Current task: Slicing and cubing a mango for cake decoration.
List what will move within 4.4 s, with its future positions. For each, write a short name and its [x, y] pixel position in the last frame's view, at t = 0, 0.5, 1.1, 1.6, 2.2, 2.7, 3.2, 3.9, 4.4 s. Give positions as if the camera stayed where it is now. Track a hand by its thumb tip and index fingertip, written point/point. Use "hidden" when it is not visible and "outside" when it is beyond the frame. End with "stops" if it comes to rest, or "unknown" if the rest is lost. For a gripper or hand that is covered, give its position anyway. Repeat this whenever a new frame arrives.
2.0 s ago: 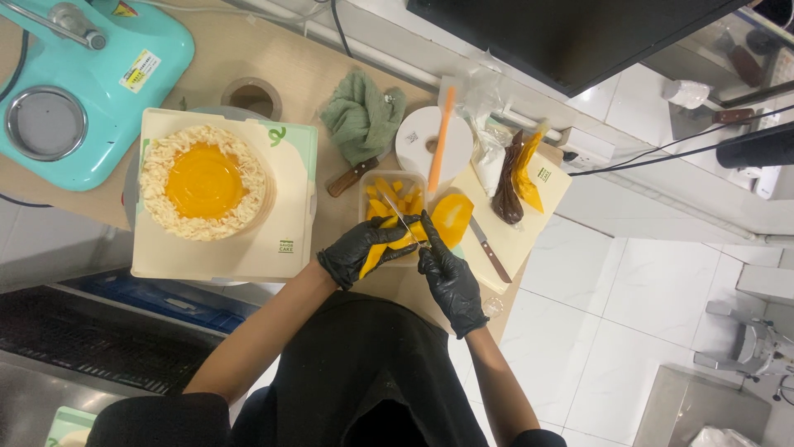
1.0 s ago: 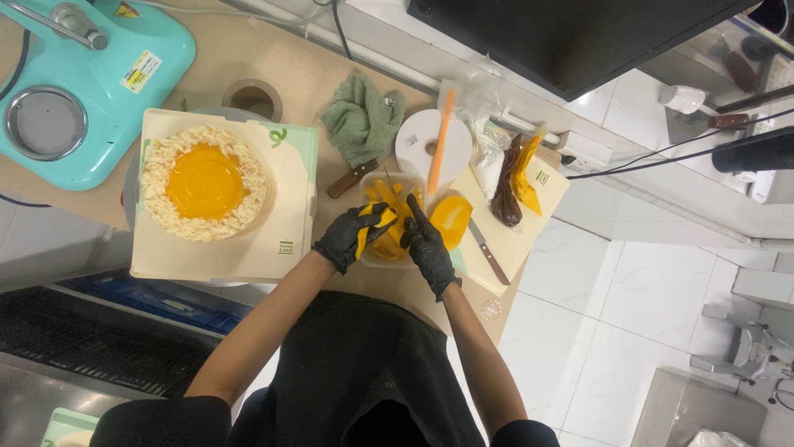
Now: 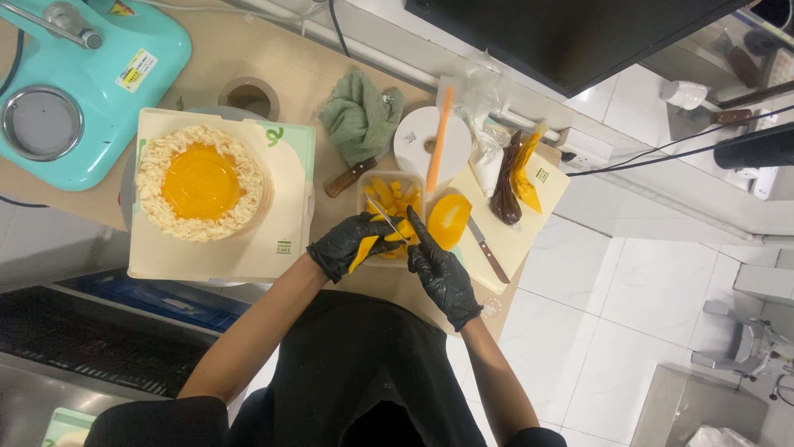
yellow-handled knife: [399, 232] [403, 219] [418, 219] [412, 238] [410, 217] [409, 208] [399, 231] [402, 217] [399, 232]
mango slice: [368, 243] [378, 225] [381, 223] [390, 229] [381, 230] [369, 215] [378, 218] [378, 227] [376, 220]
left hand: [387, 224]/[402, 219] [389, 215]/[393, 201] [378, 205]/[397, 205] [392, 227]/[410, 216] [381, 215]/[394, 210] [383, 220]/[383, 199] [374, 200]/[392, 198] [377, 212]/[392, 205] [386, 226]/[393, 203]
right hand: [420, 258]/[414, 214] [406, 227]/[409, 204] [431, 235]/[423, 216] [421, 251]/[424, 216] [409, 232]/[417, 197] [416, 223]/[414, 196] [412, 245]/[412, 211] [407, 234]/[410, 204] [410, 244]/[407, 215]

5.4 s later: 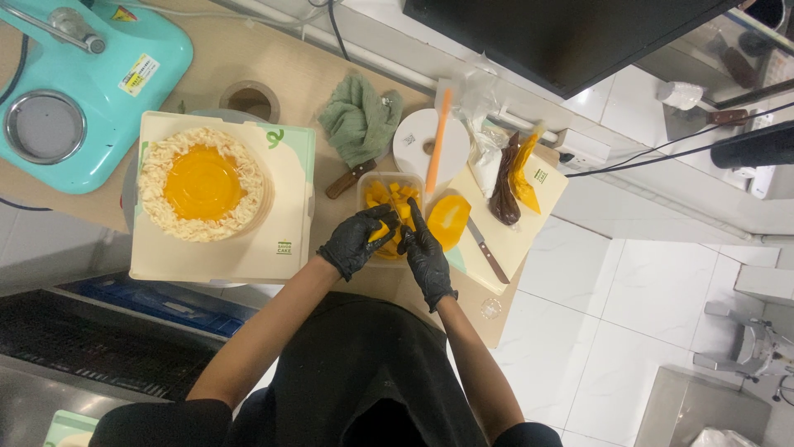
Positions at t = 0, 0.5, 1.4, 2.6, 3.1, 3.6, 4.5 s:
yellow-handled knife: [403, 221] [395, 234] [407, 222] [454, 241] [446, 241] [440, 238] [418, 241]
mango slice: [378, 232] [385, 226] [388, 218] hidden hidden hidden hidden
left hand: [385, 235]/[393, 218] [381, 221]/[395, 206] [386, 215]/[392, 191] [382, 212]/[386, 209] [381, 220]/[383, 220] [379, 233]/[376, 231] [390, 222]/[406, 222]
right hand: [403, 232]/[411, 204] [406, 250]/[406, 215] [410, 232]/[409, 201] [462, 255]/[450, 242] [456, 257]/[444, 243] [451, 255]/[436, 248] [439, 274]/[433, 227]

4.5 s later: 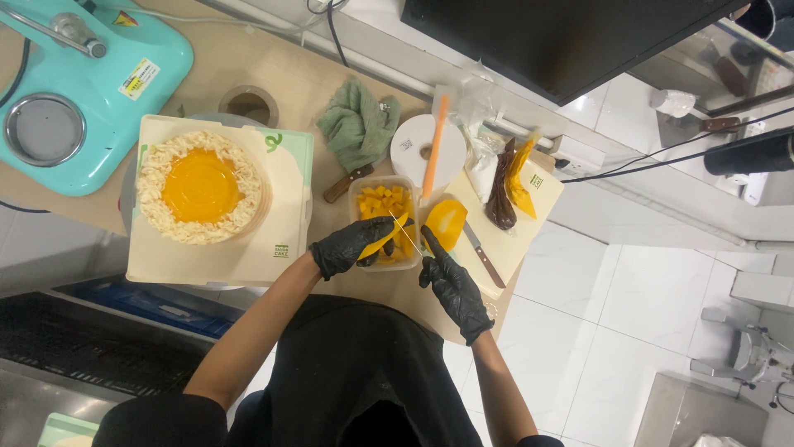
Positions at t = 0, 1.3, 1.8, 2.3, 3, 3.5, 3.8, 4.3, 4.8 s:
yellow-handled knife: [414, 245] [399, 236] [399, 233] [397, 236] [388, 219] [392, 235] [390, 231] [386, 223] [384, 234]
mango slice: [382, 240] [378, 234] [370, 236] [374, 228] [368, 234] [378, 222] [384, 225] [375, 228] [382, 226]
left hand: [386, 226]/[402, 227] [377, 233]/[389, 228] [373, 224]/[383, 225] [374, 217]/[384, 223] [374, 249]/[375, 232] [370, 216]/[381, 221] [380, 221]/[390, 232] [367, 218]/[379, 221] [372, 227]/[383, 227]
right hand: [435, 277]/[429, 231] [410, 247]/[404, 217] [414, 253]/[402, 217] [407, 249]/[403, 221] [401, 233]/[394, 215] [405, 247]/[401, 222] [407, 249]/[403, 215] [400, 243]/[395, 210] [395, 244]/[391, 216]

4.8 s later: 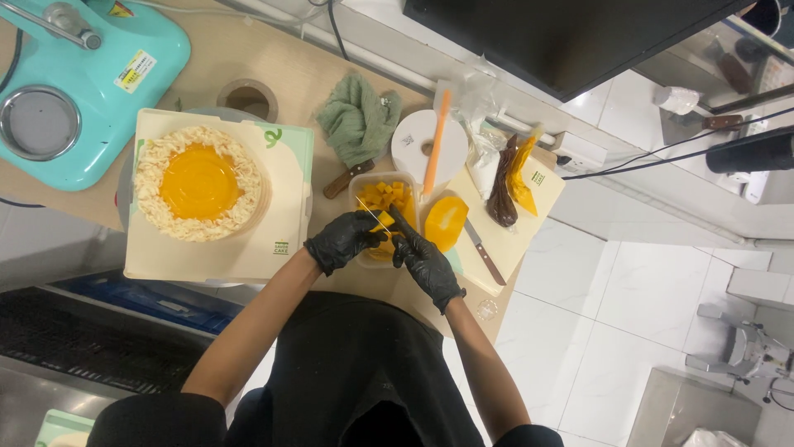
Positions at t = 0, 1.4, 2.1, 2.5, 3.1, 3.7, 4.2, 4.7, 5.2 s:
yellow-handled knife: [386, 230] [392, 225] [382, 223] [414, 208] [461, 238] [426, 236] [426, 235] [417, 232] [395, 224]
mango slice: hidden hidden hidden hidden hidden hidden [408, 225] [389, 231] [380, 242]
left hand: [373, 222]/[384, 223] [377, 213]/[388, 207] [373, 217]/[380, 215] [383, 209]/[389, 199] [415, 231]/[407, 223] [419, 235]/[414, 237] [410, 222]/[410, 220] [401, 223]/[401, 214] [391, 231]/[399, 232]
right hand: [397, 241]/[393, 212] [407, 240]/[400, 209] [388, 236]/[392, 205] [428, 218]/[419, 199] [468, 251]/[451, 235] [415, 259]/[428, 241] [415, 258]/[425, 242] [428, 246]/[425, 216] [402, 241]/[402, 204]

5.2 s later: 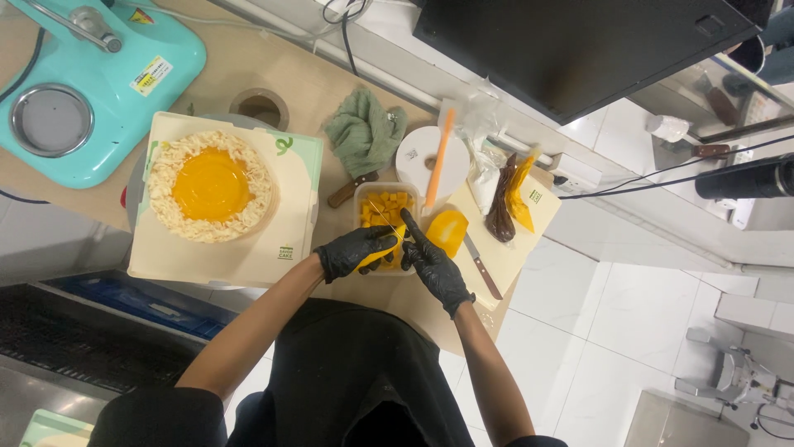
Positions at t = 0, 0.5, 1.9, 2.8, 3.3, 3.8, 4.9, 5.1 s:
yellow-handled knife: [398, 232] [391, 224] [399, 226] [392, 230] [390, 251] [385, 253] [417, 250] [484, 238]
mango slice: [382, 250] [370, 244] [367, 253] [368, 249] [371, 250] [370, 259] [367, 273] [365, 272]
left hand: [394, 238]/[401, 241] [380, 233]/[378, 227] [375, 231]/[393, 236] [377, 238]/[384, 237] [383, 243]/[391, 241] [383, 249]/[395, 246] [387, 246]/[400, 257] [382, 246]/[401, 247]
right hand: [405, 249]/[405, 213] [406, 239]/[398, 221] [413, 233]/[392, 228] [402, 241]/[394, 222] [404, 260]/[395, 235] [395, 265]/[391, 234] [434, 254]/[411, 227] [494, 235]/[478, 216]

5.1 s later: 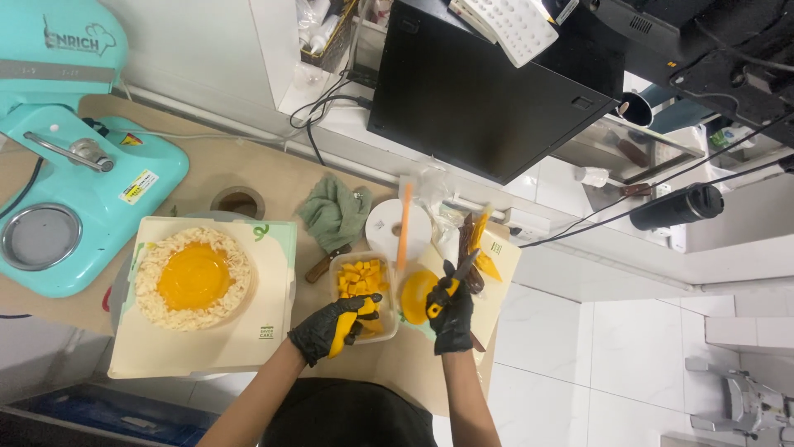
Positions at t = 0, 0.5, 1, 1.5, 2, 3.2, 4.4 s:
yellow-handled knife: [454, 283] [375, 303] [364, 302] [372, 298] [370, 287] [375, 300] [373, 318]
mango slice: [345, 328] [350, 313] [351, 318] [359, 321] [365, 315] [361, 304] [352, 332]
left hand: [359, 301]/[378, 300] [351, 284]/[369, 282] [351, 290]/[366, 291] [361, 294]/[374, 300] [374, 288]/[380, 290] [359, 295]/[374, 289] [351, 307]/[368, 315]
right hand: [462, 278]/[446, 263] [379, 307]/[375, 281] [378, 311]/[367, 283] [375, 310]/[372, 285] [380, 298]/[376, 288] [389, 307]/[380, 286] [388, 320]/[375, 315]

